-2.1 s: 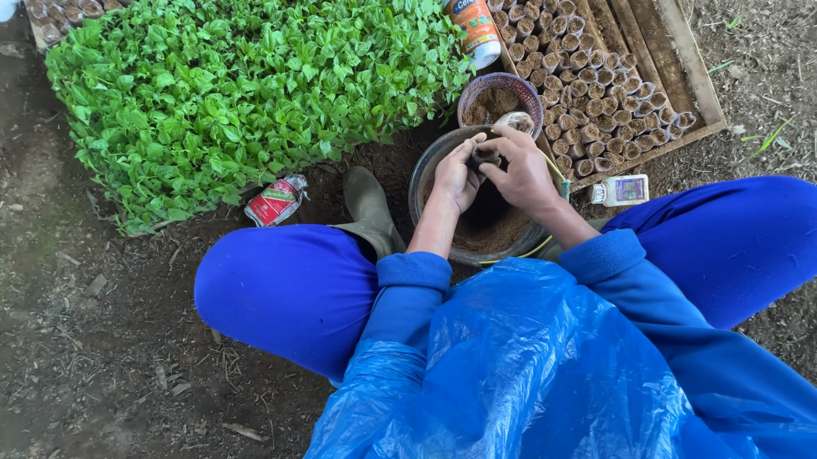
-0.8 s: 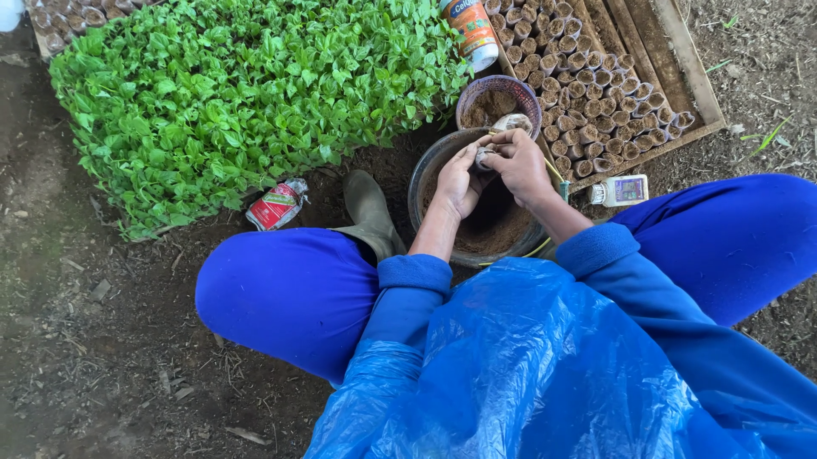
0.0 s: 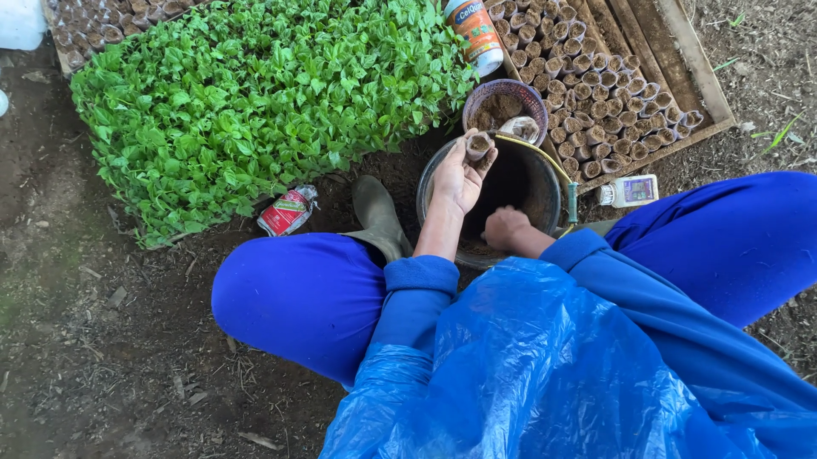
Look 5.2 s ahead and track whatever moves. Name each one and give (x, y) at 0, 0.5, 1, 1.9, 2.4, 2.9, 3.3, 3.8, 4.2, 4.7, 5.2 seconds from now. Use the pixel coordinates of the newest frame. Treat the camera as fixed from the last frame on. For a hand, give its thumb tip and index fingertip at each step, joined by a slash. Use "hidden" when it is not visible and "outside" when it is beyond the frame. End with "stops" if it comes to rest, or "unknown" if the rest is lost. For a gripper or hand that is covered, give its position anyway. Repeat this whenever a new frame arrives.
soil-filled small plastic seedling bag: (477, 147) (476, 147) (485, 157) (490, 160) (491, 156) (491, 155) (490, 159) (487, 150) stops
left hand: (458, 139)/(472, 130) (456, 136)/(469, 131) (467, 141)/(481, 139) (477, 139)/(492, 138) (479, 136)/(496, 135) (481, 136)/(496, 135) (480, 138)/(496, 137) (467, 133)/(482, 131) stops
right hand: (484, 240)/(497, 232) (487, 229)/(481, 221) (512, 151)/(506, 139) (512, 157)/(499, 143) (492, 161)/(493, 142) (492, 151)/(494, 139) (487, 156)/(490, 142) (501, 130)/(501, 135) (497, 236)/(507, 218) (496, 237)/(490, 229) (514, 150)/(510, 137)

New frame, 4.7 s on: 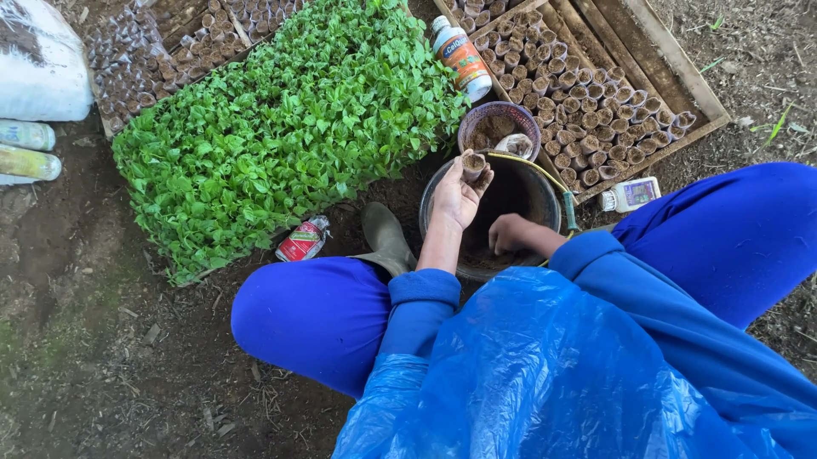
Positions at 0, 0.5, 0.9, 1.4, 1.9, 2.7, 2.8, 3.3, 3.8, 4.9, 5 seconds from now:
soil-filled small plastic seedling bag: (474, 166) (476, 169) (481, 170) (484, 166) (486, 169) (488, 171) (486, 172) (484, 162) (484, 164) (499, 151) (505, 145)
left hand: (455, 157)/(469, 152) (457, 156)/(469, 153) (466, 156)/(480, 153) (472, 148)/(486, 143) (477, 151)/(489, 144) (476, 153)/(490, 149) (474, 154)/(488, 151) (461, 142)/(486, 148) (459, 139)/(485, 151) (458, 147)/(478, 157) (463, 148)/(486, 154)
right hand: (497, 254)/(490, 247) (497, 169)/(493, 158) (490, 162)/(480, 150) (481, 161)/(483, 151) (479, 160)/(484, 149) (484, 158)/(486, 153) (486, 159)/(485, 156) (485, 181)/(478, 136) (484, 185)/(483, 150) (487, 177)/(492, 134) (493, 169)/(498, 128)

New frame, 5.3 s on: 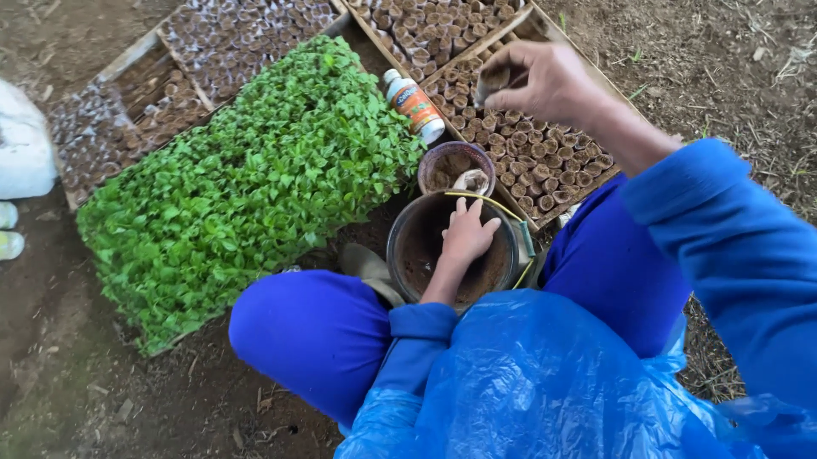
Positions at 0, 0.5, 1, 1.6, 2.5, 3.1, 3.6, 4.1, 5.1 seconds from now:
soil-filled small plastic seedling bag: (493, 80) (530, 46) (530, 73) (534, 91) (546, 96) (546, 108) stops
left hand: (496, 223)/(480, 201) (518, 171)/(522, 152) (512, 159)/(511, 139) (515, 152)/(513, 131) (510, 165)/(504, 141) stops
right hand: (490, 105)/(489, 74) (523, 60)/(528, 40) (525, 80)/(534, 66) (530, 93)/(530, 89) (551, 80)/(547, 71) (550, 106)/(555, 101) (546, 102)/(543, 101) (550, 101)/(546, 101) (556, 102)/(552, 104)

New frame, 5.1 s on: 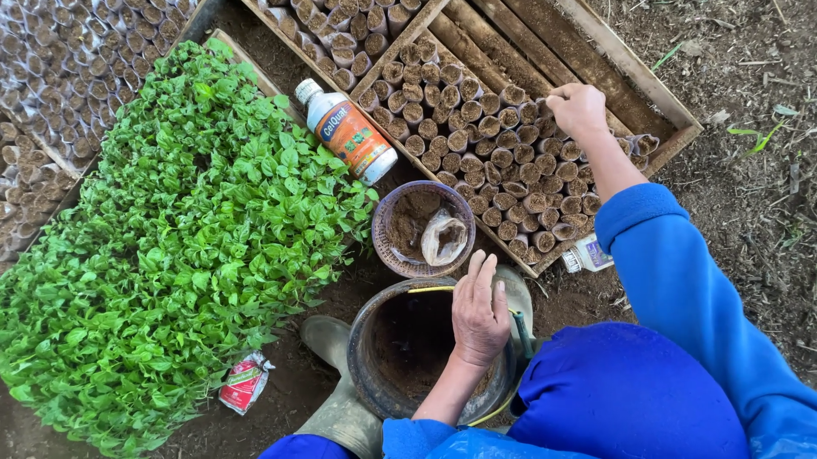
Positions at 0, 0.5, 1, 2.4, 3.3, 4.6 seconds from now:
empty small clear plastic seedling bag: hidden hidden hidden (450, 248) (445, 279) (429, 266)
left hand: (499, 285)/(491, 258) (505, 280)/(496, 253) (509, 325)/(496, 293) (446, 349)/(448, 340) (436, 287)/(438, 280) (419, 272)/(424, 267)
right hand: (557, 103)/(550, 100) (545, 102)/(547, 99) (498, 213)/(490, 190) (461, 264)/(461, 257) (455, 284)/(447, 271) (445, 261)/(443, 255)

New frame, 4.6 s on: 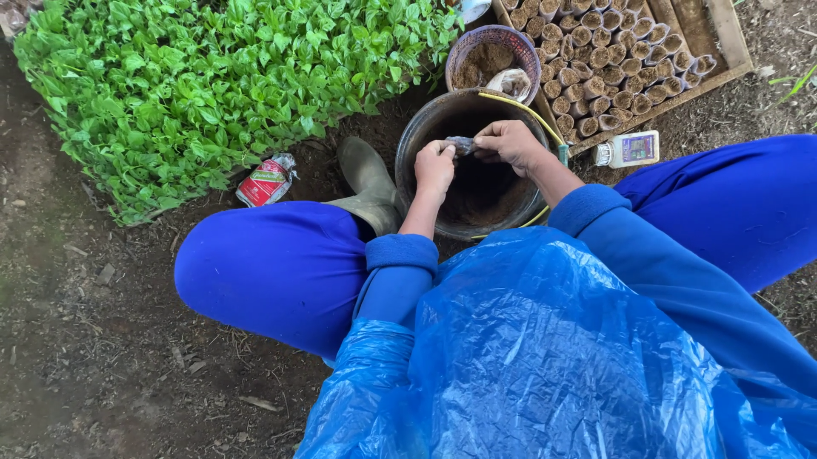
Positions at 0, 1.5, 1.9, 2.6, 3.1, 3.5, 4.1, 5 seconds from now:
empty small clear plastic seedling bag: (460, 145) (466, 138) (469, 134) (465, 136) (468, 127) (468, 134) stops
left hand: (449, 147)/(453, 147) (454, 138)/(462, 147) (462, 137)/(459, 138) (456, 139)/(460, 143) (476, 136)/(470, 135) (466, 138)/(464, 138) (471, 136)/(467, 139) (461, 145)/(460, 143)

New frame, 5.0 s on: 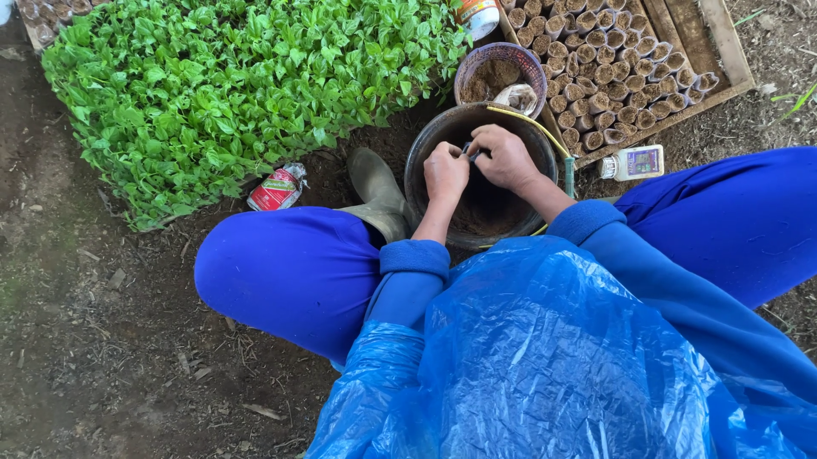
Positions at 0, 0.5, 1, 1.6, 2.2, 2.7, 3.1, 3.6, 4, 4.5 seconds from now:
left hand: (461, 158)/(460, 157) (454, 132)/(453, 146) (450, 142)/(454, 149) (447, 142)/(451, 148) (449, 136)/(457, 147) (455, 131)/(452, 131) (657, 230)/(709, 163) (568, 231)/(683, 176) (457, 271)/(620, 228) (393, 305)/(604, 308)
right hand: (476, 155)/(471, 151) (471, 163)/(475, 156) (467, 169)/(469, 162) (487, 151)/(471, 144) (468, 160)/(470, 156) (476, 158)/(478, 157) (475, 157)/(478, 157) (472, 163)/(470, 162) (476, 148)/(473, 148) (465, 160)/(466, 158)

